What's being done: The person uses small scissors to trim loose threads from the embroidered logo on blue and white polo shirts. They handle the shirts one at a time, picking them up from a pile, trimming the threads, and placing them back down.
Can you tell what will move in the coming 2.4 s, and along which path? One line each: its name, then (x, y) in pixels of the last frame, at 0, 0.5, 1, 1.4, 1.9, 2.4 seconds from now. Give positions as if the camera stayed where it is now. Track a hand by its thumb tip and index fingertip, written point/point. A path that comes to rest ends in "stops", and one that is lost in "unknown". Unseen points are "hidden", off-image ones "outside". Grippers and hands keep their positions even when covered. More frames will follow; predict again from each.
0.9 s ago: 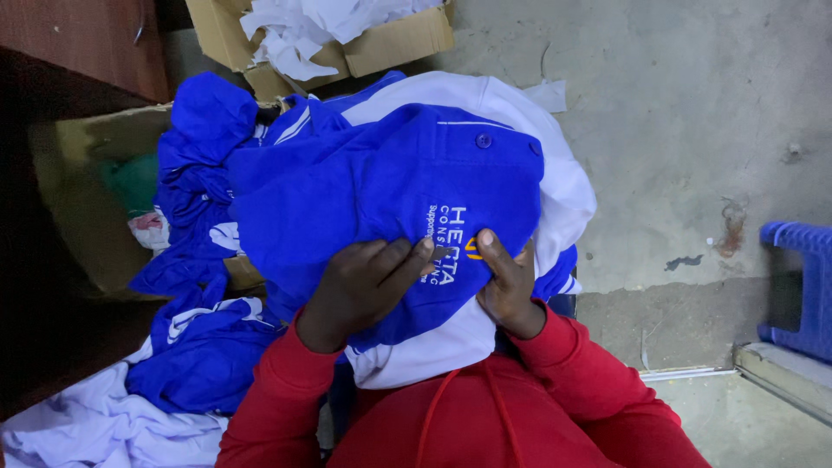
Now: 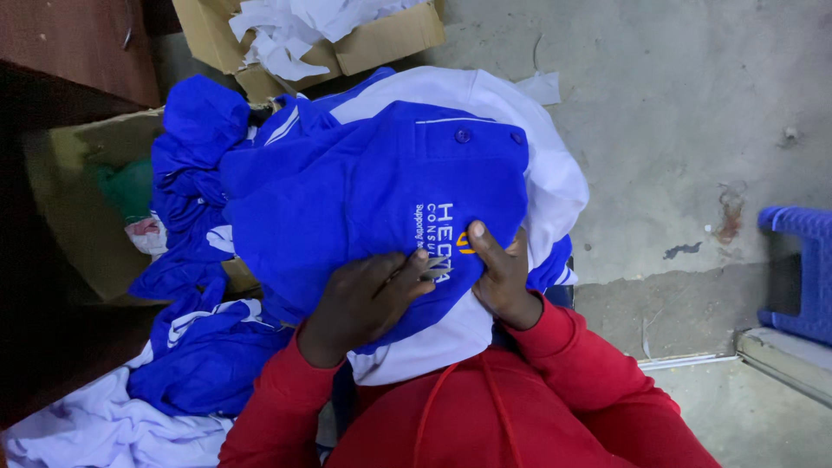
right hand: (480, 215)/(472, 212) (472, 214)/(464, 212) (466, 221)/(458, 210) (465, 225)/(457, 214) (471, 224)/(463, 221) (466, 210)/(456, 211)

